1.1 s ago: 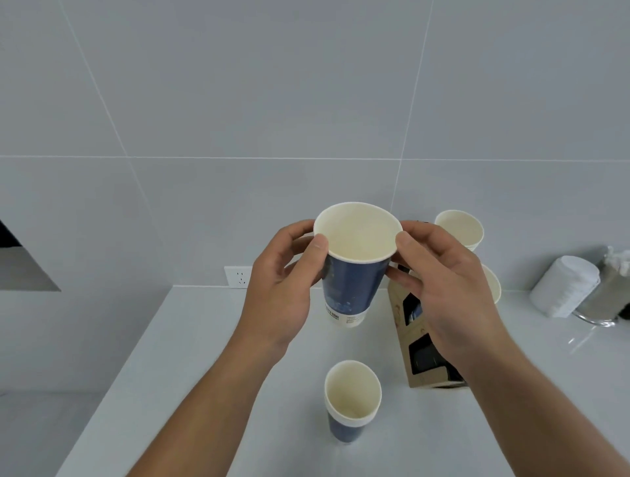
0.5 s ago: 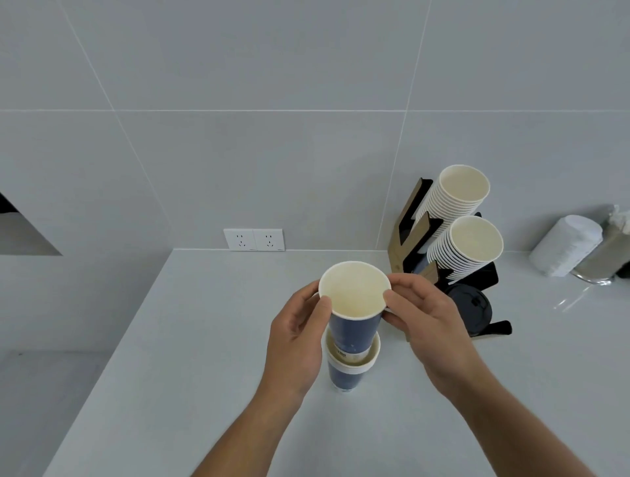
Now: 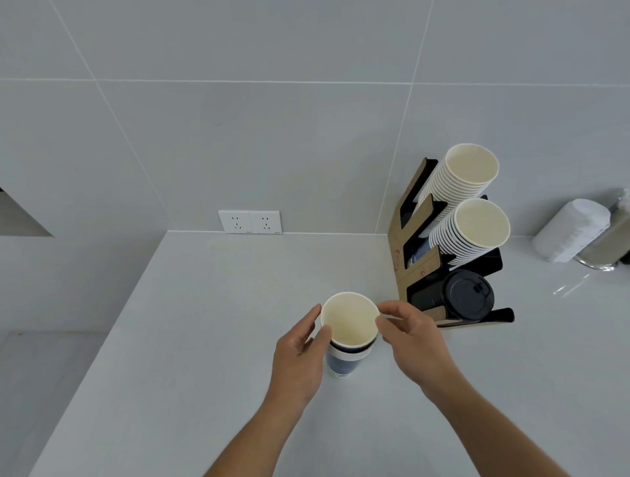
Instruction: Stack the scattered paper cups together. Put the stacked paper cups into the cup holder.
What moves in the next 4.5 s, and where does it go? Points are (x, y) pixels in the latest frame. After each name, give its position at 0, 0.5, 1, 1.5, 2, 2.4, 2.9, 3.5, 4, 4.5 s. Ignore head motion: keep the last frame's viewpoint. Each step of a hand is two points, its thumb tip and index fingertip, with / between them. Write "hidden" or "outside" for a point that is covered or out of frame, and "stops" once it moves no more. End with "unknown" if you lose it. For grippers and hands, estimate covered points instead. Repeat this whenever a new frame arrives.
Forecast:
blue and white paper cup: (349, 325) (349, 327) (348, 326) (384, 255) (580, 86) outside (544, 178) (496, 212) (499, 212) (519, 211)
short stack of blue paper cups: (345, 358) (345, 358) (346, 358) (378, 294) (557, 153) outside (541, 215) (496, 239) (498, 240) (510, 238)
left hand: (328, 327)/(325, 303) (328, 335)/(331, 318) (324, 332)/(331, 320) (345, 257)/(354, 247) (534, 88)/(503, 93) (595, 82)/(578, 79) (509, 182)/(517, 161) (473, 218)/(480, 198) (476, 215)/(484, 198) (490, 193)/(490, 185)
right hand: (378, 317)/(372, 309) (377, 327)/(366, 316) (377, 324)/(365, 313) (421, 257)/(408, 238) outside/(625, 61) outside (574, 179)/(566, 159) (519, 217)/(510, 202) (521, 218)/(513, 199) (548, 191)/(558, 168)

